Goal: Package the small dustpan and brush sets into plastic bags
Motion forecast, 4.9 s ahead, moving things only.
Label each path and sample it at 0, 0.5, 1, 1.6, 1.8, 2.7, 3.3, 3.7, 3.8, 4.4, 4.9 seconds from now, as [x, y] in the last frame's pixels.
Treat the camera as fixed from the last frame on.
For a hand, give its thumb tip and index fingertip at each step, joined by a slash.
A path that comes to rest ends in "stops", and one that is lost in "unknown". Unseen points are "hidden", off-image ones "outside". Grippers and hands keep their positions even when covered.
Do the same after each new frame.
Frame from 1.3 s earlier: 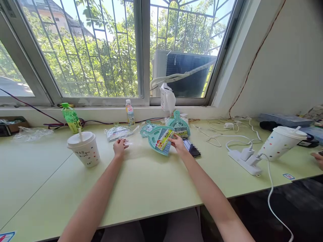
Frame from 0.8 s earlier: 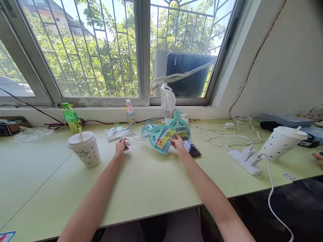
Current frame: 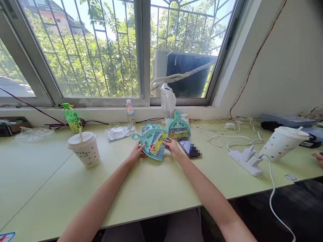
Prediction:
small teal dustpan: [152, 143] [136, 140] [152, 144] [150, 143] [145, 145] [157, 157] [157, 162] [156, 164] [156, 165] [157, 165] [155, 162]
small teal hand brush: [150, 142] [137, 140] [154, 147] [152, 147] [158, 154] [156, 160] [156, 163] [156, 164] [156, 165] [156, 165] [154, 162]
left hand: [147, 144]/[146, 143] [128, 137]/[127, 136] [148, 147]/[148, 140] [147, 147]/[149, 141] [137, 140]/[140, 138] [153, 147]/[153, 147] [153, 151]/[151, 147] [153, 152]/[151, 151] [153, 151]/[151, 150] [153, 151]/[150, 150] [150, 156]/[153, 150]
right hand: [161, 142]/[163, 138] [166, 140]/[166, 131] [155, 141]/[155, 142] [151, 145]/[153, 144] [153, 144]/[157, 147] [151, 147]/[154, 150] [154, 147]/[155, 145] [152, 150]/[155, 151] [152, 151]/[155, 151] [152, 151]/[156, 152] [159, 140]/[156, 144]

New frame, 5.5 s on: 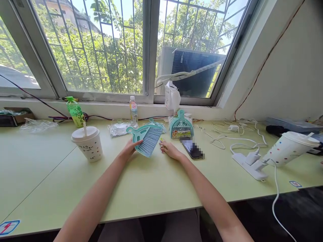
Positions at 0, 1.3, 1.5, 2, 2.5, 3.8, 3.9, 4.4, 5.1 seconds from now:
small teal dustpan: [146, 138] [152, 139] [151, 141] [152, 142] [152, 142] [151, 140] [152, 141] [157, 139] [160, 139]
small teal hand brush: [147, 138] [150, 139] [150, 140] [150, 140] [152, 140] [149, 139] [150, 139] [155, 138] [158, 138]
clear plastic bag: [122, 128] [122, 128] [122, 128] [122, 128] [122, 128] [122, 128] [122, 128] [123, 133] [133, 141]
left hand: [143, 141]/[142, 137] [154, 146]/[148, 137] stops
right hand: [161, 149]/[158, 145] [162, 137]/[163, 133] [159, 141]/[160, 138] [159, 141]/[160, 140] [159, 142]/[160, 140] [159, 141]/[159, 138] [159, 142]/[159, 139] [163, 142]/[164, 139] [166, 141]/[167, 139]

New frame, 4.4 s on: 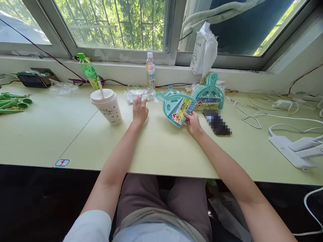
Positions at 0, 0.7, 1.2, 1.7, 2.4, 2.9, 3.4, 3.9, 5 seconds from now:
small teal dustpan: [177, 108] [180, 109] [182, 107] [174, 109] [175, 111] [171, 114] [173, 112] [177, 106] [177, 104]
small teal hand brush: [175, 107] [179, 107] [181, 105] [173, 107] [174, 110] [170, 112] [171, 110] [176, 103] [176, 101]
clear plastic bag: [141, 97] [152, 108] [157, 108] [147, 96] [157, 91] [150, 95] [157, 95] [162, 91] [178, 97]
left hand: [148, 107]/[149, 100] [151, 112]/[155, 113] [158, 112]/[157, 106] [147, 103]/[145, 104] [153, 101]/[152, 103] [149, 101]/[149, 102] [156, 103]/[156, 105] [148, 96]/[139, 94] [174, 113]/[168, 107]

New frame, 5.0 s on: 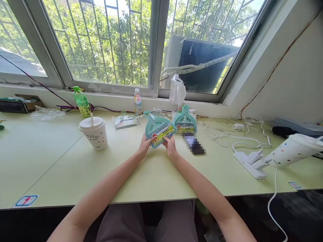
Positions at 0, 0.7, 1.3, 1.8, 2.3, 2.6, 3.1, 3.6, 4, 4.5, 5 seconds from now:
clear plastic bag: [157, 124] [160, 127] [158, 124] [161, 126] [159, 128] [159, 129] [162, 131] [158, 129] [157, 129] [160, 132] [162, 131]
right hand: [164, 136]/[166, 133] [170, 133]/[173, 132] [167, 132]/[168, 130] [166, 134]/[175, 128] [164, 135]/[179, 127] [171, 132]/[178, 128] [172, 131]/[175, 130] [169, 133]/[180, 129] [167, 133]/[169, 133] stops

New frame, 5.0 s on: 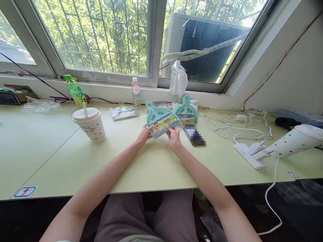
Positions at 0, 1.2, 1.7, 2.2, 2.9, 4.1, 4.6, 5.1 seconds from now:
small teal dustpan: [161, 120] [159, 119] [154, 121] [152, 122] [157, 122] [155, 120] [125, 112] [129, 110]
small teal hand brush: [160, 118] [158, 117] [153, 119] [152, 120] [156, 119] [155, 118] [125, 110] [129, 108]
yellow paper label card: [164, 123] [162, 121] [156, 125] [153, 126] [157, 126] [154, 126] [127, 116] [131, 113]
clear plastic bag: [161, 123] [159, 121] [155, 123] [152, 123] [157, 123] [154, 121] [125, 113] [129, 110]
left hand: [154, 125]/[153, 124] [157, 128]/[154, 124] [150, 126]/[149, 123] [143, 126]/[146, 123] [150, 131]/[152, 126] [146, 124]/[146, 125] [120, 117]/[119, 118] [129, 112]/[126, 107]
right hand: [167, 125]/[168, 124] [165, 125]/[166, 124] [170, 120]/[168, 126] [165, 128]/[164, 122] [169, 124]/[170, 119] [166, 126]/[167, 122] [160, 130]/[158, 126] [159, 133]/[156, 129]

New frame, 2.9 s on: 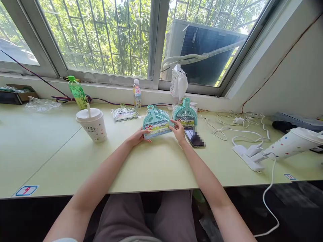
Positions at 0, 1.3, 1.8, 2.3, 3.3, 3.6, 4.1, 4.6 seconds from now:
small teal dustpan: [157, 123] [155, 121] [126, 113] [130, 111] [126, 114] stops
small teal hand brush: [156, 121] [155, 119] [125, 112] [130, 110] [126, 112] stops
yellow paper label card: [157, 127] [156, 127] [129, 116] [136, 114] [129, 117] stops
clear plastic bag: [157, 124] [155, 122] [126, 114] [131, 112] [127, 114] stops
teal dustpan and brush set with label: [158, 113] [158, 113] [158, 113] [158, 113] [160, 116] [158, 126] [157, 126] [156, 123]
clear plastic bag: [159, 114] [159, 114] [159, 114] [159, 114] [161, 117] [159, 126] [157, 127] [157, 124]
left hand: [151, 132]/[152, 127] [146, 125]/[146, 126] [120, 118]/[119, 119] [130, 113]/[127, 108] [155, 123]/[156, 125] [157, 133]/[159, 132] [149, 120]/[159, 131] unknown
right hand: [169, 126]/[170, 121] [166, 127]/[167, 123] [160, 131]/[159, 128] [159, 134]/[156, 131] [161, 135]/[160, 124] [166, 130]/[162, 125] [167, 129]/[162, 129] [162, 132]/[157, 130]

